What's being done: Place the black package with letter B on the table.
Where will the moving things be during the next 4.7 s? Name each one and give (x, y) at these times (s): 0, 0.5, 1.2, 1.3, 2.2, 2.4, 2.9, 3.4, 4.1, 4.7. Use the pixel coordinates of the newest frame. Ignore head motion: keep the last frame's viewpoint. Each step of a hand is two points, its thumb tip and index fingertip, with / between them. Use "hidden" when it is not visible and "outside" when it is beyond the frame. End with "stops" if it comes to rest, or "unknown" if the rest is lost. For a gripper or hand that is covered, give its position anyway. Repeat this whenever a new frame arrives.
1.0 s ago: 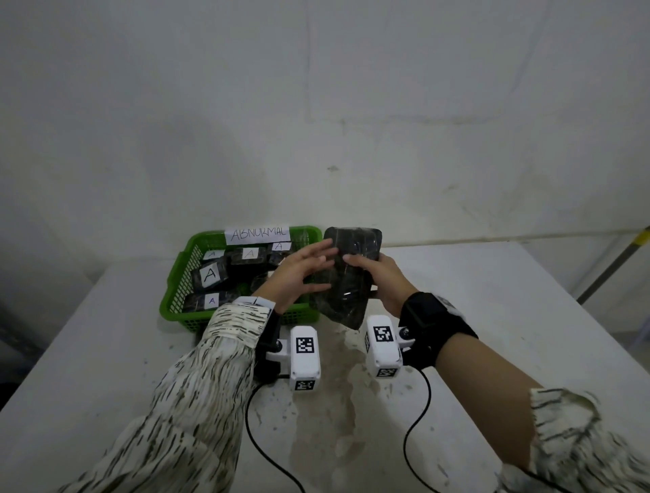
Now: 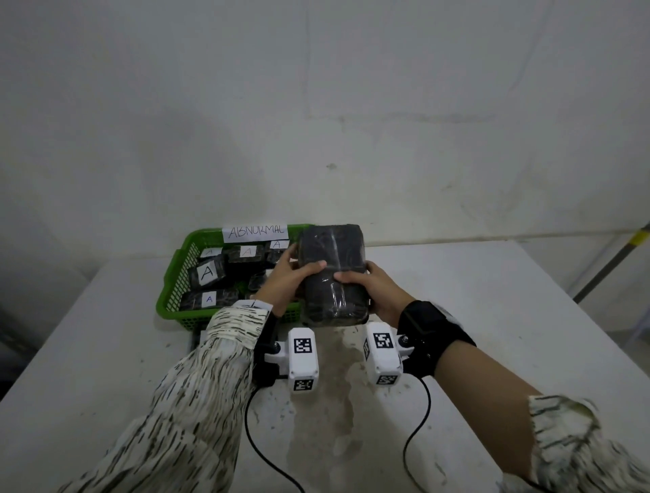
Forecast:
large black wrapped package labeled B: (333, 274) (333, 271) (330, 282) (330, 284) (328, 289) (337, 293) (330, 287) (329, 279) (328, 254) (357, 287)
left hand: (325, 265)/(308, 245) (316, 276)/(305, 258) (333, 279)/(304, 252) (328, 272)/(305, 255) (332, 284)/(311, 244) (342, 279)/(329, 247) (327, 258)/(316, 239) (320, 251)/(319, 247) (329, 270)/(307, 238) (351, 284)/(348, 254)
right hand: (335, 275)/(343, 266) (335, 287)/(349, 257) (334, 268)/(339, 255) (334, 272)/(338, 258) (350, 249)/(345, 263) (339, 247)/(355, 251) (327, 278)/(338, 253) (321, 281)/(338, 242) (344, 293)/(333, 236) (351, 244)/(347, 246)

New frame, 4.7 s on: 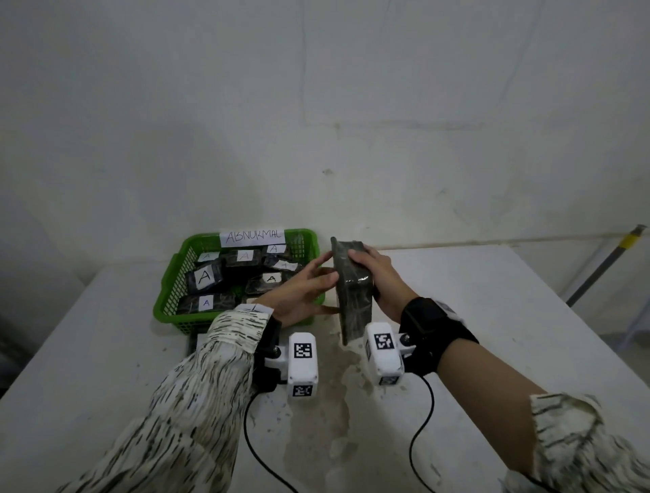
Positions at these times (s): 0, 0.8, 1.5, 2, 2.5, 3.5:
large black wrapped package labeled B: (352, 289) (340, 283) (295, 304) (220, 377) (233, 419) (234, 423)
left hand: (346, 285)/(344, 257) (292, 253)/(299, 257) (269, 303)/(259, 289) (186, 371)/(177, 377) (195, 420)/(192, 429) (238, 364)/(226, 340)
right hand: (346, 247)/(343, 249) (337, 297)/(347, 243) (332, 294)/(329, 303) (265, 377)/(268, 378) (277, 418)/(285, 419) (308, 387)/(318, 390)

